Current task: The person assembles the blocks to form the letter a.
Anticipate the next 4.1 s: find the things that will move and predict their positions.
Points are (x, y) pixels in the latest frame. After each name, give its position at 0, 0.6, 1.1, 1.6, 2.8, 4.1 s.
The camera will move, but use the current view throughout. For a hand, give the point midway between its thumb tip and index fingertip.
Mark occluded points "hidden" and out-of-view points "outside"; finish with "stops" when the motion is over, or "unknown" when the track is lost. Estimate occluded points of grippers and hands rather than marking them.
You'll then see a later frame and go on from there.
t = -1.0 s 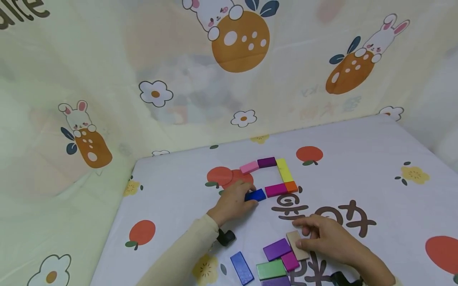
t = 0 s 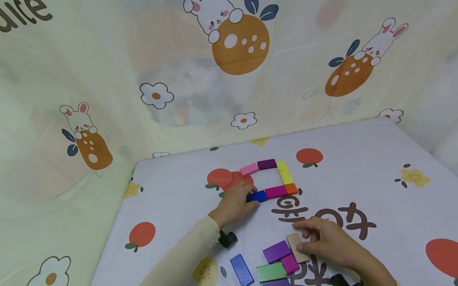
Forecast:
right hand: (299, 234) (298, 236) (296, 238) (297, 239) (298, 238) (298, 187)

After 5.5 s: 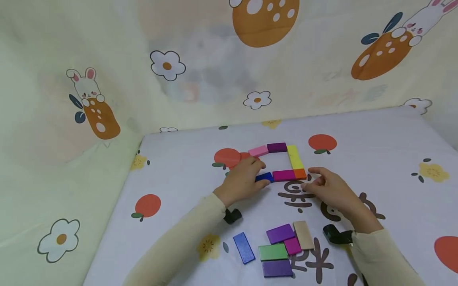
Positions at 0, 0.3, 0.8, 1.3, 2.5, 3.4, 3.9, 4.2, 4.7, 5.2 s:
blue rectangular block: (244, 248) (244, 248) (243, 245) (242, 221) (247, 196) stops
bright purple rectangular block: (281, 234) (281, 234) (281, 234) (279, 232) (271, 224) (261, 215) (257, 213) stops
left hand: (273, 176) (254, 207) (249, 242) (248, 218) (252, 194) stops
right hand: (309, 177) (304, 198) (285, 224) (284, 229) (276, 225) (268, 218) (265, 217) stops

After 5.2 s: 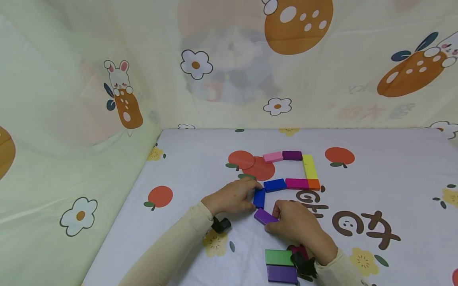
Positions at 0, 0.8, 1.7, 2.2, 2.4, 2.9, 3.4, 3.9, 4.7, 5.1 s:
left hand: (265, 196) (265, 196) (276, 187) stops

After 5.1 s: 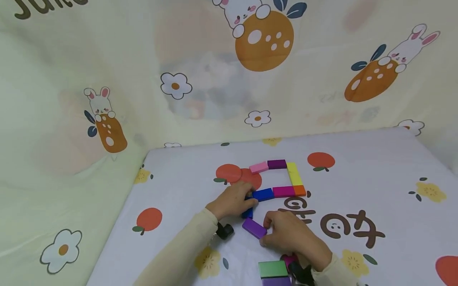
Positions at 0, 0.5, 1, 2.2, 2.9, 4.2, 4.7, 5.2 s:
left hand: (263, 195) (263, 195) (263, 194) (263, 195) (256, 202) (255, 206) (256, 207) (264, 225)
right hand: (269, 233) (269, 233) (270, 233) (270, 233) (271, 233) (272, 231) (275, 232) (296, 246)

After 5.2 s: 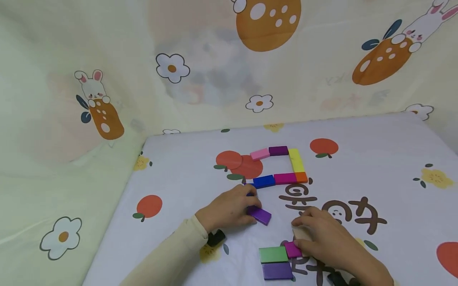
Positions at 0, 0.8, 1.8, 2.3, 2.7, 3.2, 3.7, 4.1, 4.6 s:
green rectangular block: (273, 254) (273, 254) (272, 253) (274, 233) (283, 225) (286, 216) stops
right hand: (297, 234) (285, 238) (275, 249) (283, 232) (291, 224) (294, 213) stops

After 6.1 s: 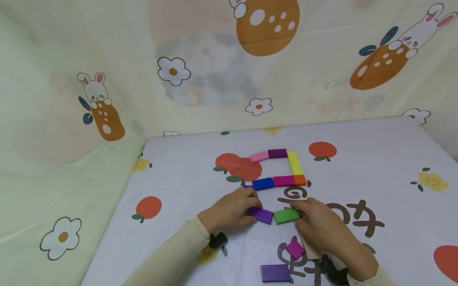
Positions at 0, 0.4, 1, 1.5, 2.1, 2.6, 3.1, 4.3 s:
blue rectangular block: (248, 188) (248, 188) (248, 188) (248, 188) (248, 188) (251, 199) stops
dark purple rectangular block: (276, 273) (276, 273) (276, 274) (315, 238) (322, 218) (313, 205) (310, 204) (304, 198)
left hand: (265, 212) (265, 212) (266, 213) (266, 213) (266, 213) (260, 200) (255, 196) (256, 197)
right hand: (298, 213) (282, 247) (283, 274) (320, 242) (328, 220) (320, 208) (320, 205) (310, 196)

